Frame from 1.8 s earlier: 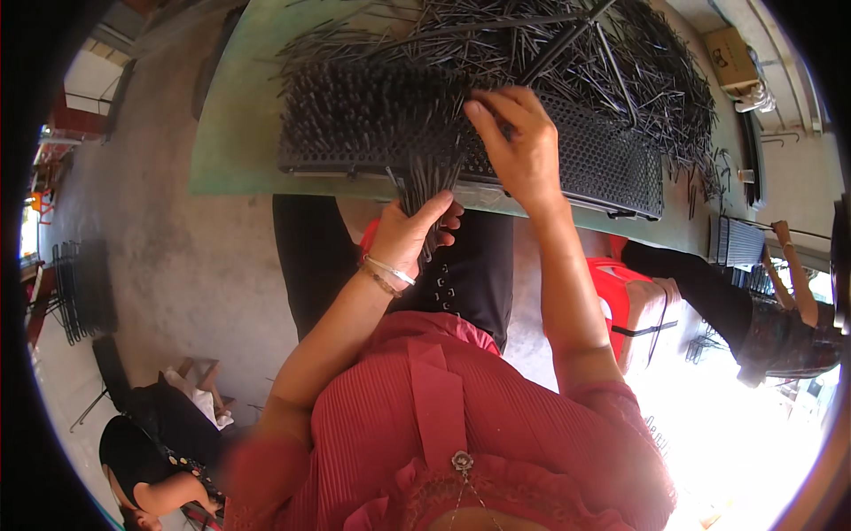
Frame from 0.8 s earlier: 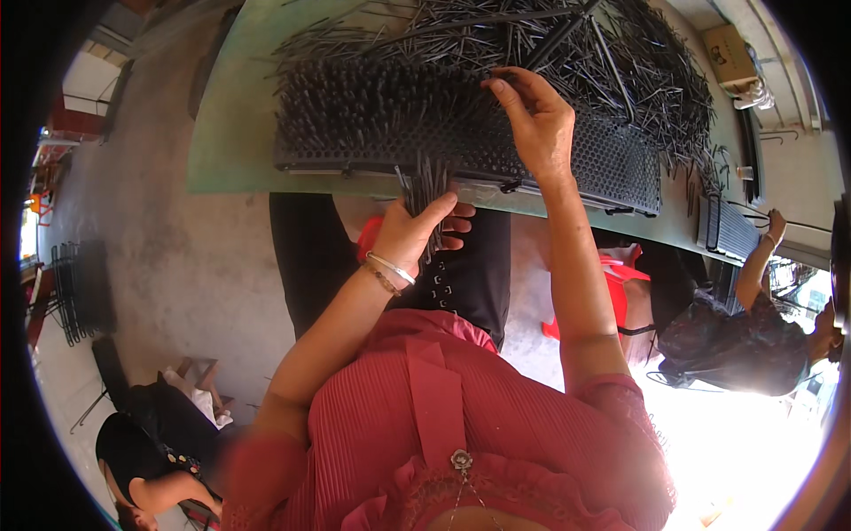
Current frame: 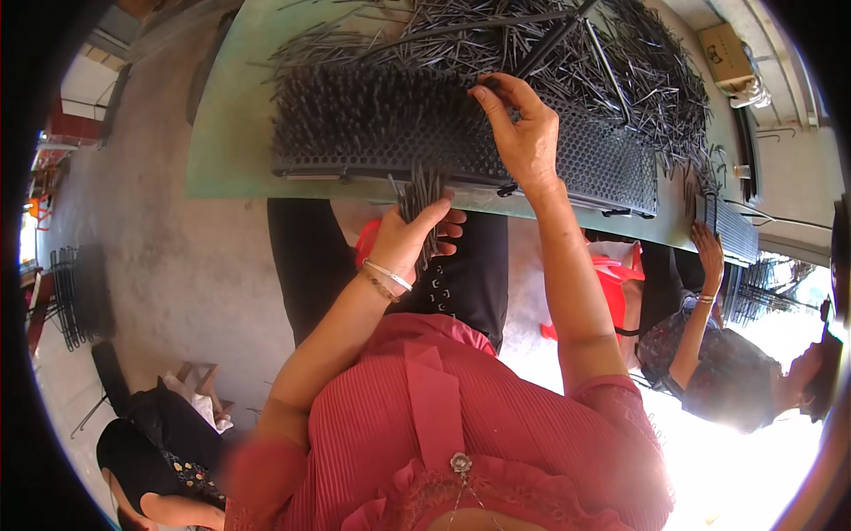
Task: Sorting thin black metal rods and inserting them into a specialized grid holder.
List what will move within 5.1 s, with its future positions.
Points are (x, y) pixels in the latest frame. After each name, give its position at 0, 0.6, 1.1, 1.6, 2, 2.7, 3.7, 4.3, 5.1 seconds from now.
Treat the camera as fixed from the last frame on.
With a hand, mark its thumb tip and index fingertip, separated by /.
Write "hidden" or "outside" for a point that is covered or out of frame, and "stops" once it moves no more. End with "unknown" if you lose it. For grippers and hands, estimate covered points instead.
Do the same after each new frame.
right hand: (479, 93)/(488, 79) (461, 115)/(466, 93) (463, 99)/(465, 87) (473, 107)/(474, 93) (452, 119)/(473, 119) (467, 124)/(478, 112) (468, 101)/(474, 97) (459, 102)/(467, 102) (445, 163)/(450, 153)

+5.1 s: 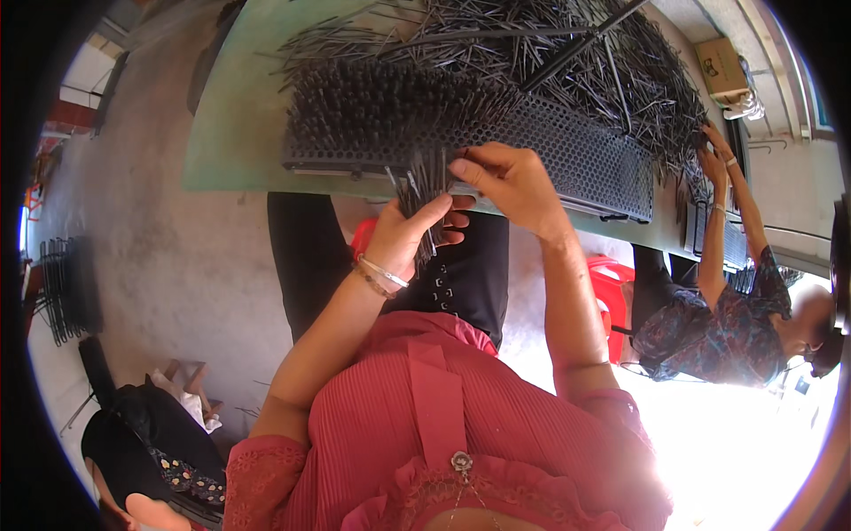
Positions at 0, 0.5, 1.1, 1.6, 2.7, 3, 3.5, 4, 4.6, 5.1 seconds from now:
right hand: (460, 165)/(462, 156) (468, 141)/(467, 137) (474, 100)/(485, 89) (451, 118)/(455, 100) (456, 153)/(452, 152) (477, 101)/(479, 94) (447, 92)/(455, 83) (433, 105)/(439, 91) (433, 114)/(439, 96) (448, 130)/(453, 116)

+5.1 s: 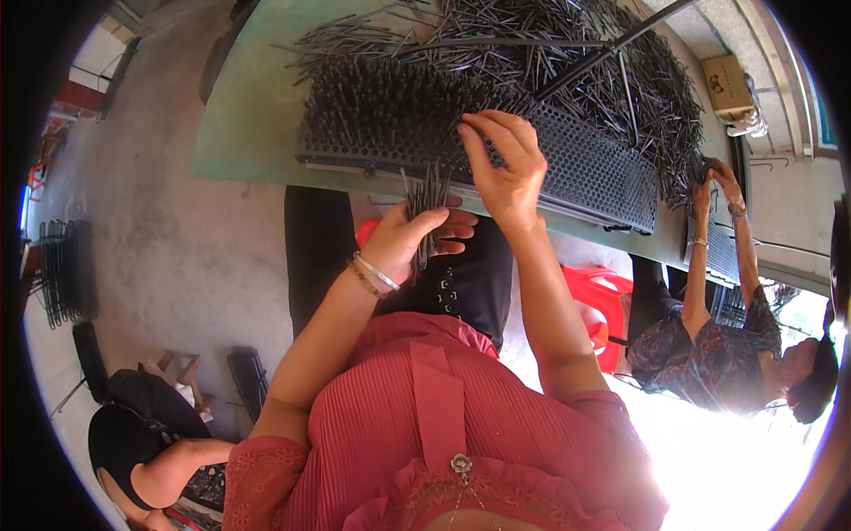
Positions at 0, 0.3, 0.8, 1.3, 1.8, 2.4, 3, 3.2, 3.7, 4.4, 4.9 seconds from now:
bundle of thin black metal rods: (425, 203) (433, 201) (436, 201) (434, 203) (432, 202) (430, 209) (427, 209) (423, 211) (423, 210) (419, 203) (445, 205)
left hand: (440, 208)/(456, 205) (454, 206)/(470, 203) (454, 199)/(466, 195) (447, 206)/(460, 200) (450, 206)/(462, 207) (445, 211)/(458, 209) (438, 215)/(454, 209) (438, 214)/(453, 210) (435, 210)/(453, 208) (435, 205)/(457, 205) (467, 199)/(481, 197)
right hand: (462, 133)/(468, 119) (456, 172)/(457, 171) (491, 106)/(491, 99) (468, 110)/(472, 102) (456, 166)/(460, 161) (471, 105)/(475, 96) (444, 134)/(447, 115) (450, 130)/(451, 115) (447, 121)/(441, 106) (452, 170)/(455, 162) (519, 111)/(517, 103)

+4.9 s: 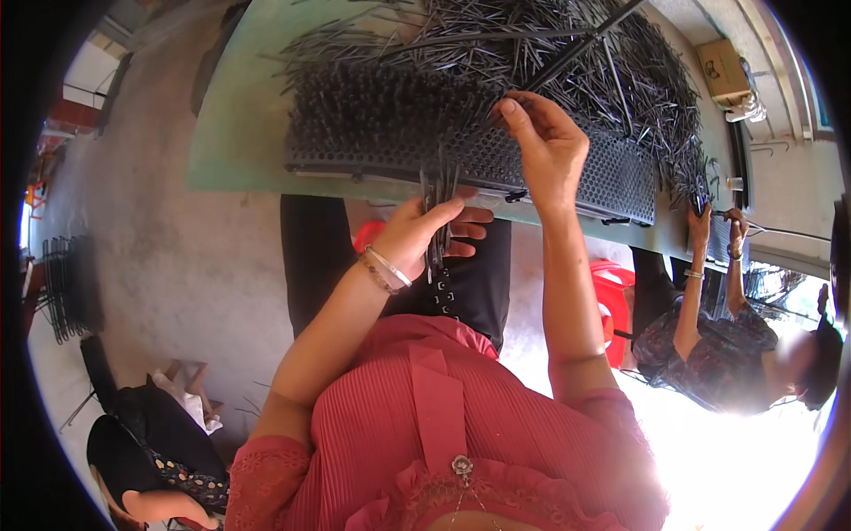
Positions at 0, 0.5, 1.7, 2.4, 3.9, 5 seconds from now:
left hand: (459, 200)/(474, 196) (445, 205)/(458, 207) (465, 222)/(477, 217) (448, 206)/(463, 204) (446, 204)/(462, 202) (448, 207)/(469, 208)
right hand: (506, 107)/(505, 99) (494, 110)/(500, 102) (496, 131)/(490, 126) (473, 129)/(475, 114) (478, 119)/(488, 109) (457, 160)/(462, 150)

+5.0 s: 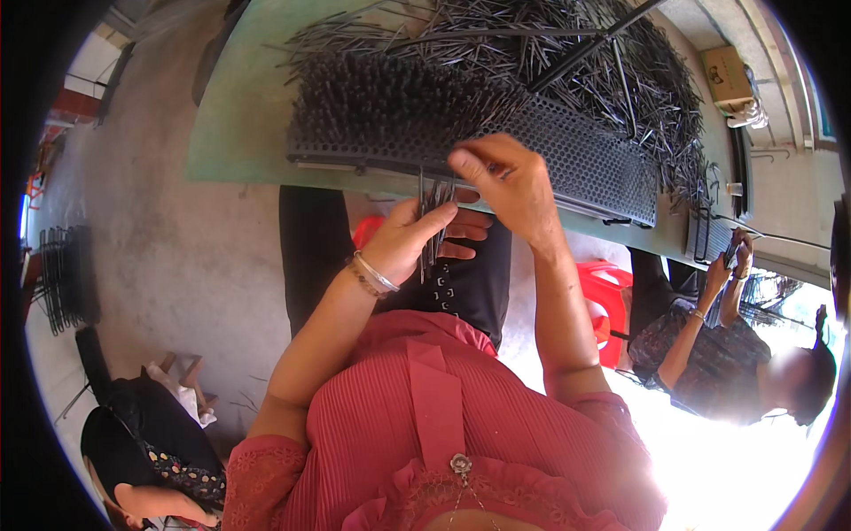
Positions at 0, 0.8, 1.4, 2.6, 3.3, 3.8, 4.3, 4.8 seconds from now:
bundle of thin black metal rods: (433, 211) (423, 211) (427, 217) (439, 198) (411, 220) (410, 216) (409, 213) (427, 213)
left hand: (451, 202)/(471, 204) (444, 211)/(461, 203) (436, 220)/(460, 207) (436, 213)/(458, 208) (411, 203)/(437, 208) (412, 206)/(436, 207) (409, 203)/(436, 204) (430, 210)/(453, 208)
right hand: (461, 155)/(467, 145) (477, 117)/(486, 111) (468, 127)/(473, 118) (464, 150)/(457, 153) (450, 102)/(448, 93) (426, 128)/(427, 114) (443, 146)/(447, 132) (477, 130)/(472, 131)

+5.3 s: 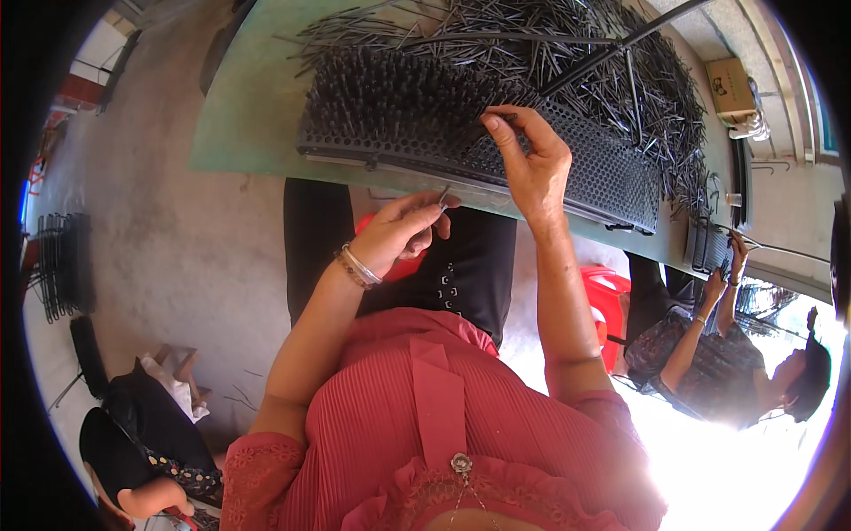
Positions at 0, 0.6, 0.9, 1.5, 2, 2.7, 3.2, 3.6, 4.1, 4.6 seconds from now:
bundle of thin black metal rods: (436, 208) (438, 208) (437, 207) (437, 206) (434, 205) (434, 207) (434, 210) (428, 217) (427, 207) (433, 184)
left hand: (437, 207)/(456, 206) (437, 209)/(456, 208) (438, 210)/(457, 207) (438, 210)/(455, 205) (435, 208)/(452, 204) (435, 213)/(452, 206) (437, 215)/(453, 210) (434, 213)/(453, 208) (427, 199)/(440, 180) (420, 207)/(421, 174)
right hand: (489, 122)/(492, 112) (489, 127)/(491, 117) (492, 124)/(495, 112) (484, 130)/(483, 117) (481, 130)/(490, 118) (503, 125)/(504, 120) (463, 138)/(467, 119) (471, 133)/(478, 122) (447, 186)/(450, 178) (454, 156)/(452, 146)

